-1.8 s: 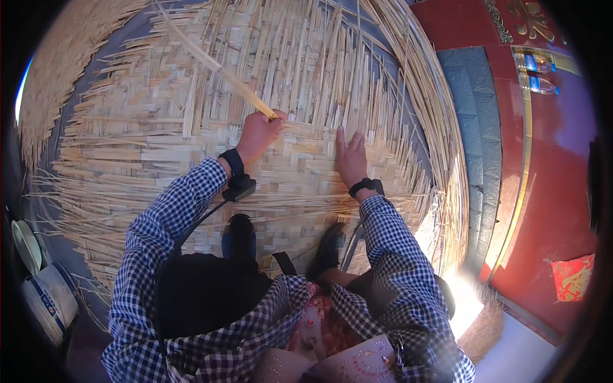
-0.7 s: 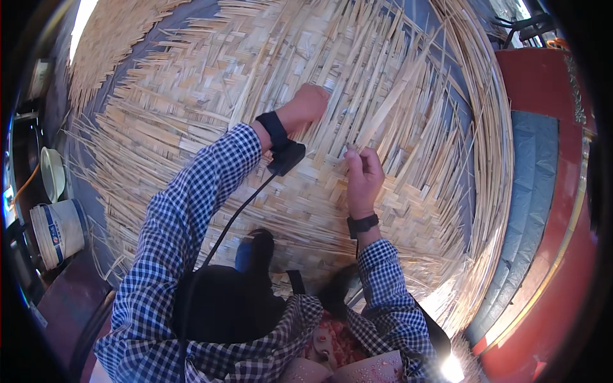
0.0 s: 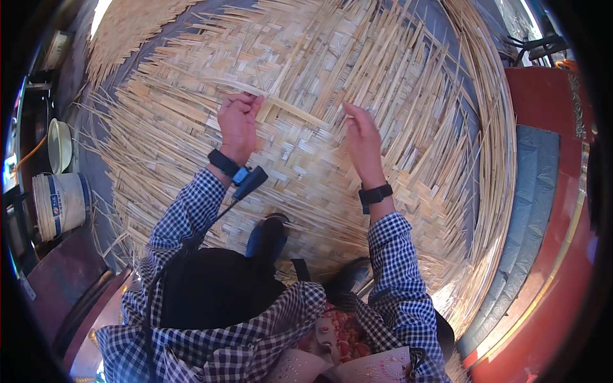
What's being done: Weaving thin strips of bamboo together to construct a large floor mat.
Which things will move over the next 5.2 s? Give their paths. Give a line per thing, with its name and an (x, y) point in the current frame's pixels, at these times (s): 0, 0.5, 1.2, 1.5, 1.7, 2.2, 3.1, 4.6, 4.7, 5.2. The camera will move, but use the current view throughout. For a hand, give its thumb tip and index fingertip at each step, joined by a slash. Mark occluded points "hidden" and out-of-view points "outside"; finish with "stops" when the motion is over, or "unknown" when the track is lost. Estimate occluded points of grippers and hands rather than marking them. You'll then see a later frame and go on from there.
bunch of bamboo strip ends: (292, 108) (300, 54) (302, 54) (291, 57) (300, 53) (283, 82) hidden hidden hidden hidden
left hand: (252, 99)/(255, 92) (301, 84)/(289, 66) (303, 99)/(301, 89) (297, 87)/(306, 84) (309, 100)/(313, 87) (276, 83)/(284, 73) (264, 270)/(276, 264) (262, 148)/(267, 138) (253, 130)/(254, 119) (235, 157)/(243, 155)
right hand: (352, 123)/(354, 110) (316, 127)/(322, 130) (315, 120)/(321, 115) (311, 118)/(312, 109) (320, 116)/(322, 113) (314, 119)/(314, 114) (333, 239)/(333, 230) (300, 170)/(308, 171) (298, 169)/(306, 169) (355, 213)/(356, 212)

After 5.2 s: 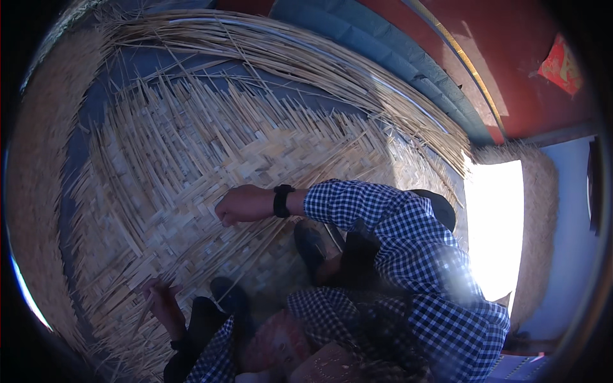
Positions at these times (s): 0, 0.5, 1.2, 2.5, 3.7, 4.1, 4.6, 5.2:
long bamboo strip: hidden hidden hidden hidden hidden (347, 50) (326, 63) (266, 126)
left hand: (150, 287)/(156, 280) (180, 278)/(187, 271) (252, 219)/(257, 206) (210, 244)/(209, 236) (205, 239)/(205, 236) (210, 207)/(210, 203) (270, 108)/(312, 143) unknown
right hand: (227, 226)/(230, 223) (431, 236)/(431, 210) (358, 268)/(352, 266) (341, 93)/(341, 91) (319, 77)/(317, 77) (343, 61)/(344, 64) (293, 128)/(299, 181) (333, 124)/(296, 183)

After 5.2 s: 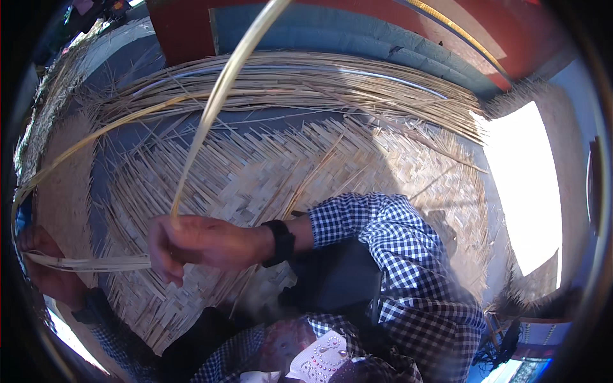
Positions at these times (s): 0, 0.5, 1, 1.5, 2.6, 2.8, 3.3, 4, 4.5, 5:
long bamboo strip: (177, 206) (113, 244) (224, 271) (171, 252) (146, 288) (148, 294) (174, 284) (124, 280) (161, 211) (159, 217)
left hand: (33, 234)/(33, 213) (70, 242)/(82, 216) (68, 302)/(61, 282) (141, 247)/(143, 242) (130, 288)/(134, 286) (142, 285)/(141, 278) (162, 283)/(162, 279) (108, 280)/(104, 271) (155, 228)/(157, 231) (136, 225)/(147, 219)
right hand: (175, 217)/(172, 266) (311, 155)/(312, 162) (430, 114)/(438, 112) (179, 205)/(164, 182) (227, 203)/(200, 192) (182, 273)/(173, 261) (201, 272)/(199, 265) (188, 266)/(192, 265) (192, 222)/(191, 219) (185, 227)/(182, 224)

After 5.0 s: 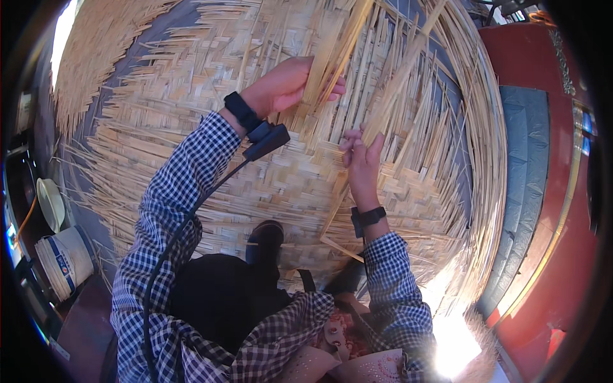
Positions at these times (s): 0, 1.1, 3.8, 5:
long bamboo strip: (381, 113) (251, 145) (404, 181) (418, 229)
dark-bladed knife: (374, 283) (374, 283) (374, 283) (368, 269)
left hand: (332, 60)/(342, 71) (243, 70)/(251, 82) (280, 61)/(286, 48) (409, 208)/(415, 205)
right hand: (360, 138)/(356, 127) (267, 145)/(274, 132) (370, 331)/(378, 314) (354, 284)/(362, 275)

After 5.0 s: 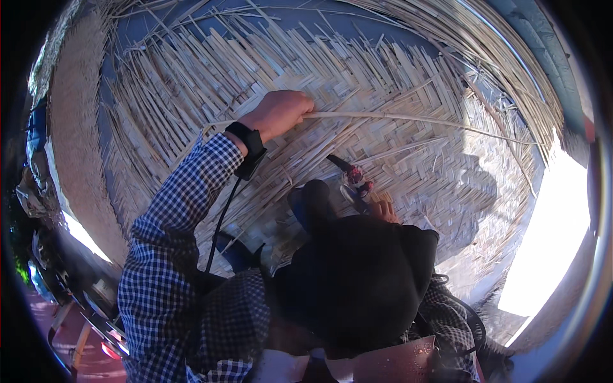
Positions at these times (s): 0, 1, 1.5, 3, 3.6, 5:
long bamboo strip: (364, 115) (309, 57) (332, 34) outside (323, 95) hidden
dark-bladed knife: (356, 199) (320, 158) (233, 116) (303, 68) (293, 91) (300, 168)
left hand: (295, 122)/(301, 112) (259, 90)/(255, 78) (267, 83)/(266, 69) (306, 45)/(310, 47) (263, 106)/(253, 97) (150, 140)/(165, 144)
right hand: (369, 219)/(370, 204) (357, 169)/(350, 154) (266, 126)/(243, 116) (325, 82)/(312, 69) (334, 116)/(315, 98) (177, 116)/(183, 104)

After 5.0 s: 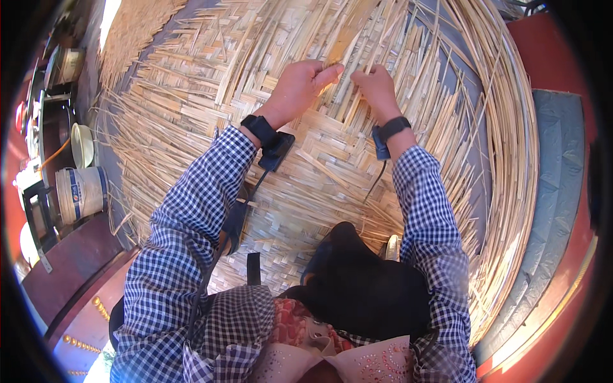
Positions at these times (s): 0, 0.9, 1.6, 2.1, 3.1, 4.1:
long bamboo strip: hidden (405, 141) (406, 62) (436, 161) stops
left hand: (344, 71)/(331, 83) (355, 81)/(351, 72) (347, 96)/(348, 91) (291, 118)/(280, 76) (357, 97)/(357, 92) (347, 98)/(343, 96)
right hand: (352, 74)/(363, 74) (342, 101)/(357, 97) (347, 107)/(353, 94) (372, 119)/(379, 120) (343, 111)/(352, 106) (361, 103)/(361, 99)

